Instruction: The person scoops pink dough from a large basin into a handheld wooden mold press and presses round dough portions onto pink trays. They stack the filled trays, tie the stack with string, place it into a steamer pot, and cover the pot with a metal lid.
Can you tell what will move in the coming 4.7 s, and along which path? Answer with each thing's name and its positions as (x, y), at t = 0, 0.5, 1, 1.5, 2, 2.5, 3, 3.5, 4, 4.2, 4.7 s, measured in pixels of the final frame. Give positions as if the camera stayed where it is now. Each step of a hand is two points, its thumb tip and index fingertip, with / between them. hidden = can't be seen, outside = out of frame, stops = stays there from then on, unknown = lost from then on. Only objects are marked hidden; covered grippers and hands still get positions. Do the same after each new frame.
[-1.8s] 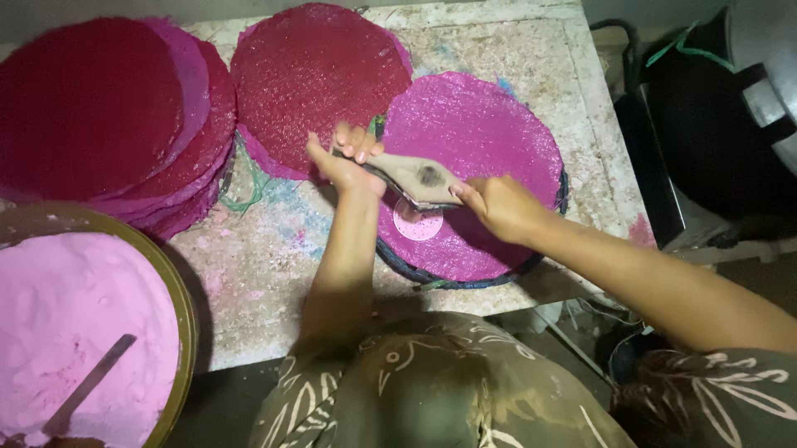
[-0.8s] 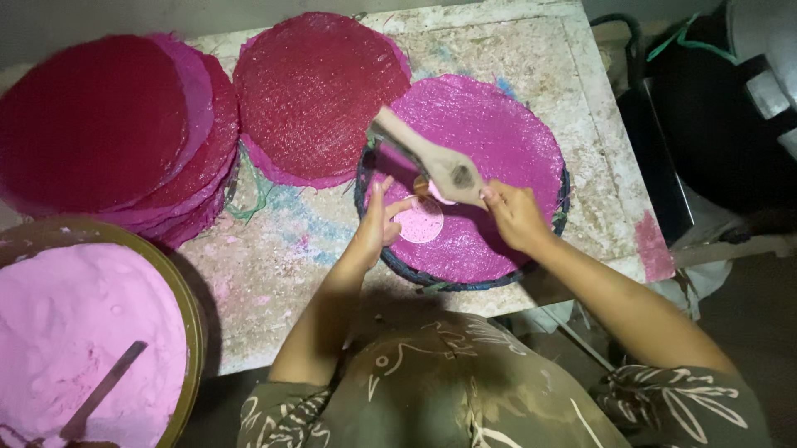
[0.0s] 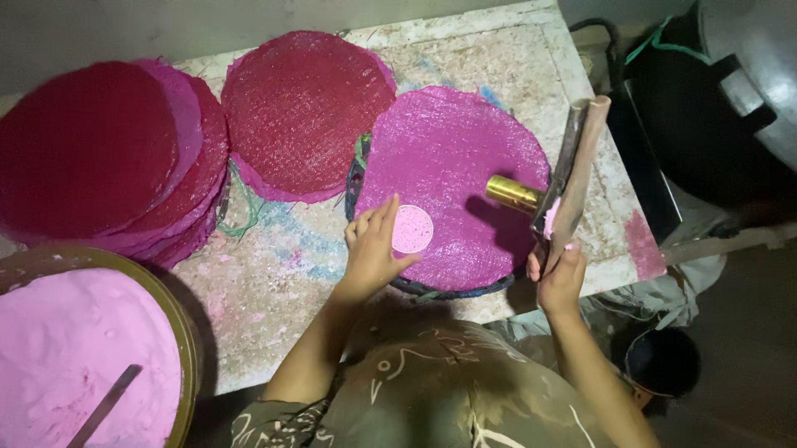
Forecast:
wooden mold press: (563, 199) (549, 196) (460, 435) (409, 308) (373, 242) outside outside outside (21, 292) (17, 284) (67, 284)
large basin of pink dough: (81, 355) (81, 355) (81, 355) (81, 355) (81, 355) (81, 355) (39, 388) (200, 299) (184, 308) stops
thin dough spatula: (105, 407) (105, 407) (105, 407) (105, 407) (105, 407) (105, 407) (105, 407) (105, 407) (116, 387) (117, 362) (88, 277)
small white ring: (410, 229) (401, 187) (392, 143) stops
left hand: (417, 257)/(391, 195) (446, 220)/(437, 145) (424, 418)/(434, 397) (347, 315)/(373, 299) (385, 293)/(385, 283) (28, 409)/(33, 399) outside (69, 338)/(73, 324) (80, 298)/(85, 297) (81, 292)/(81, 291) (113, 288)/(115, 294)
right hand: (579, 243)/(538, 239) (545, 269)/(543, 266) outside/(530, 405) (590, 299)/(587, 277) (516, 267)/(478, 276) (261, 310)/(257, 286) (247, 321)/(244, 315) (354, 279)/(349, 268) (231, 331)/(223, 317) (247, 316)/(232, 302) (196, 239)/(192, 230)

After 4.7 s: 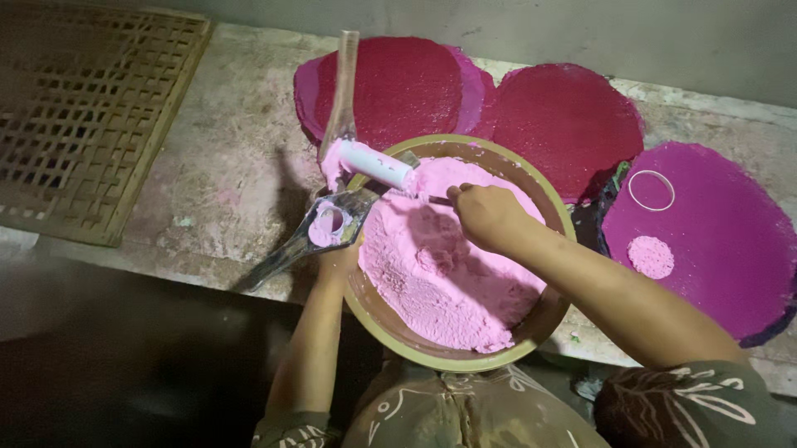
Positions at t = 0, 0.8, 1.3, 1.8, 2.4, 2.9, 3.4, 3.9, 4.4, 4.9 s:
wooden mold press: (334, 199) (349, 189) (434, 232) (428, 205) (432, 182) (448, 252) (443, 240) (422, 211) (407, 190) (416, 206)
thin dough spatula: (436, 199) (428, 292) (475, 254) (478, 212) (473, 251) (458, 290) (448, 278) (450, 245) (452, 273) (488, 218)
left hand: (360, 217)/(358, 222) (370, 209)/(358, 195) (445, 254)/(446, 225) (439, 223)/(430, 191) (444, 201)/(410, 140) (457, 265)/(458, 233) (452, 253)/(454, 219) (432, 225)/(414, 169) (422, 215)/(393, 160) (438, 231)/(407, 170)
right hand: (462, 204)/(455, 197) (488, 309)/(455, 286) (517, 272)/(495, 240) (514, 270)/(504, 228) (489, 282)/(486, 249) (491, 299)/(489, 280) (481, 289)/(478, 268) (469, 285)/(462, 245) (481, 292)/(473, 266) (502, 256)/(501, 220)

